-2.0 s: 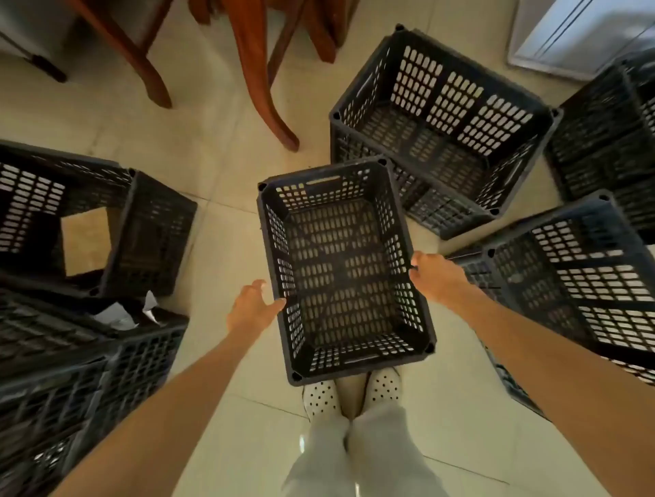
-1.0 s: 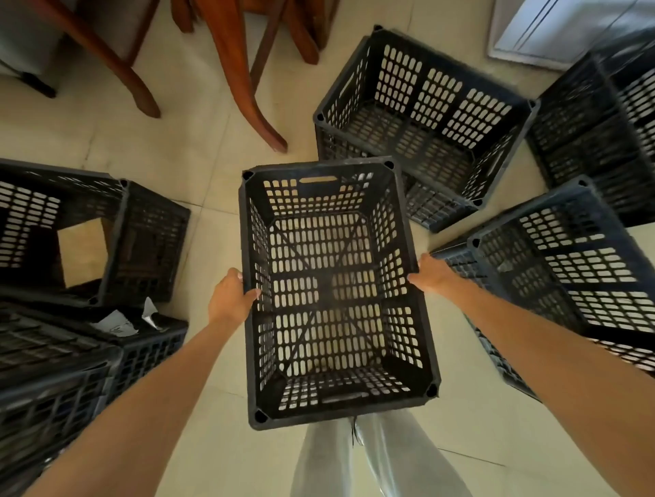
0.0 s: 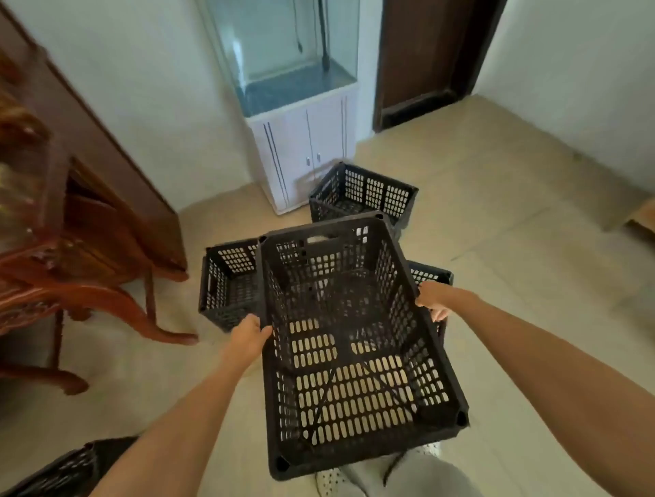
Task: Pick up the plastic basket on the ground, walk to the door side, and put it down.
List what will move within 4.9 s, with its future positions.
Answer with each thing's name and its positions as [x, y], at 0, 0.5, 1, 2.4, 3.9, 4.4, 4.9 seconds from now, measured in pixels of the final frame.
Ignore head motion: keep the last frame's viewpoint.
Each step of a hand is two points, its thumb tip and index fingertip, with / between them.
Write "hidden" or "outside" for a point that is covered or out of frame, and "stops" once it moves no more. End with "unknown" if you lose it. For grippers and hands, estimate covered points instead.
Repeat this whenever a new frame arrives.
black plastic basket: [353, 343] [482, 321] [573, 274] [600, 80] [561, 97] [544, 118] [538, 131]
left hand: [270, 326]/[263, 330] [433, 265]/[424, 269] [561, 191]/[551, 195] [587, 23]/[582, 24] [546, 76]/[539, 78] [528, 102]/[525, 106] [527, 118]/[523, 122]
right hand: [418, 301]/[417, 297] [614, 311]/[608, 318] outside outside [604, 62]/[605, 63] [580, 87]/[578, 88] [573, 99]/[570, 101]

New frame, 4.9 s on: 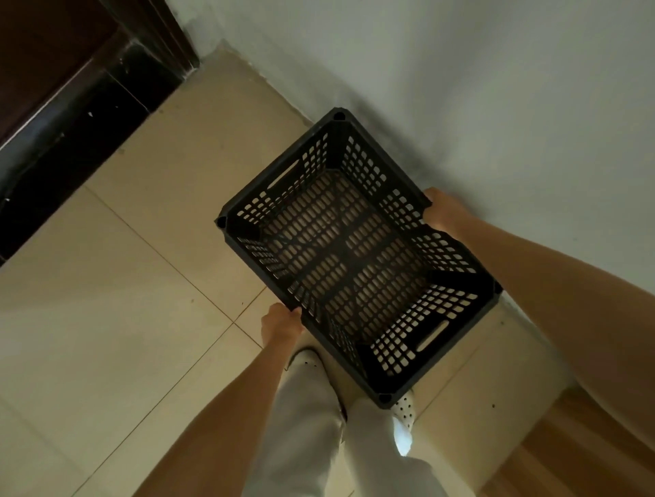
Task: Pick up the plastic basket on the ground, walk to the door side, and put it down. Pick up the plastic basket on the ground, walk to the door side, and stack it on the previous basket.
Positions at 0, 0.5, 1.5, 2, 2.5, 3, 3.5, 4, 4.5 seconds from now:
black plastic basket: [356, 258] [340, 254] stops
left hand: [297, 309]/[292, 317] [292, 297]/[289, 290] unknown

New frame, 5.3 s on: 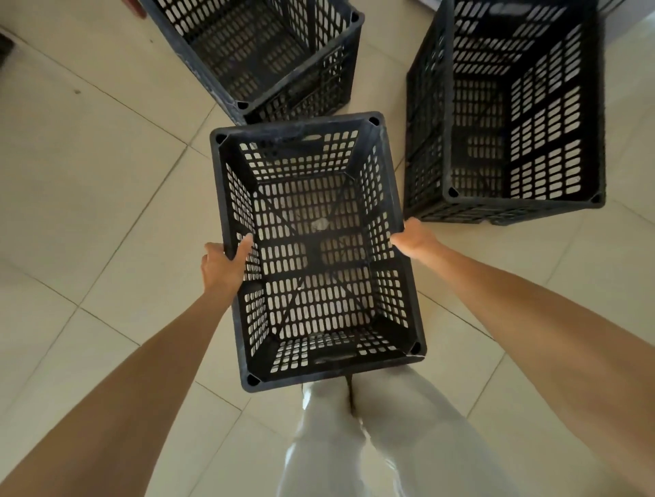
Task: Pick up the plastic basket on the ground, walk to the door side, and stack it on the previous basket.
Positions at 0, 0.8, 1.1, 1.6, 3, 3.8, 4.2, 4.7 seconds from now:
black plastic basket: [315, 253] [337, 278] [511, 241] outside outside outside outside outside
left hand: [248, 235]/[227, 250] outside unknown
right hand: [395, 234]/[395, 239] outside unknown

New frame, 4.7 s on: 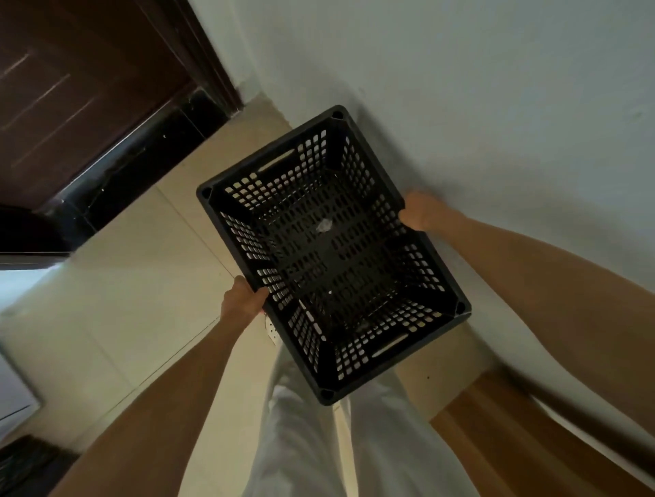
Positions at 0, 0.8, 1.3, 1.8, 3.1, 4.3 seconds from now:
black plastic basket: [333, 256] [334, 248] [335, 248] [332, 243] [334, 254] [325, 233]
left hand: [263, 290]/[252, 290] [264, 289]/[258, 285] [278, 278]/[272, 280] [323, 349]/[326, 337] [298, 283]/[306, 262] [258, 169]/[251, 159]
right hand: [400, 216]/[406, 214] [398, 198]/[404, 199] [413, 230]/[410, 195] [382, 332]/[387, 308] [378, 313]/[376, 286] [291, 143]/[290, 117]

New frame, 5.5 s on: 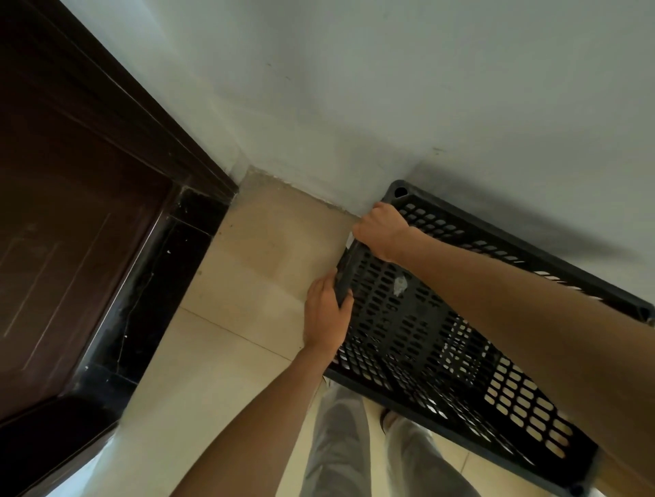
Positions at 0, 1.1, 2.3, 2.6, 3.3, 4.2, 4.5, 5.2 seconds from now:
black plastic basket: [466, 333] [460, 385] stops
left hand: [347, 288]/[334, 268] [293, 389]/[285, 358] outside outside unknown
right hand: [370, 239]/[363, 232] [378, 327]/[341, 309] outside unknown

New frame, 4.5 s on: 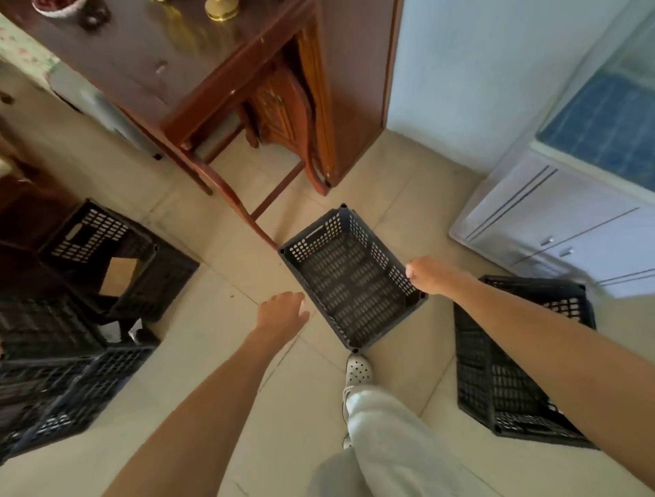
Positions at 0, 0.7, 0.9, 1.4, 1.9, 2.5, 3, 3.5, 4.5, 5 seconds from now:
black plastic basket: [351, 277] [351, 277] [351, 277] [346, 279] [370, 259] [428, 278] [476, 418] outside outside outside
left hand: [306, 307]/[303, 300] [318, 272]/[313, 272] [314, 281]/[308, 280] [318, 290]/[312, 295] [329, 254]/[321, 254] [403, 210]/[394, 206] [508, 339]/[515, 340] outside outside unknown
right hand: [415, 275]/[414, 279] [395, 246]/[394, 240] [386, 250]/[387, 242] [382, 252]/[387, 247] [421, 236]/[426, 234] [518, 313]/[529, 321] outside outside outside unknown

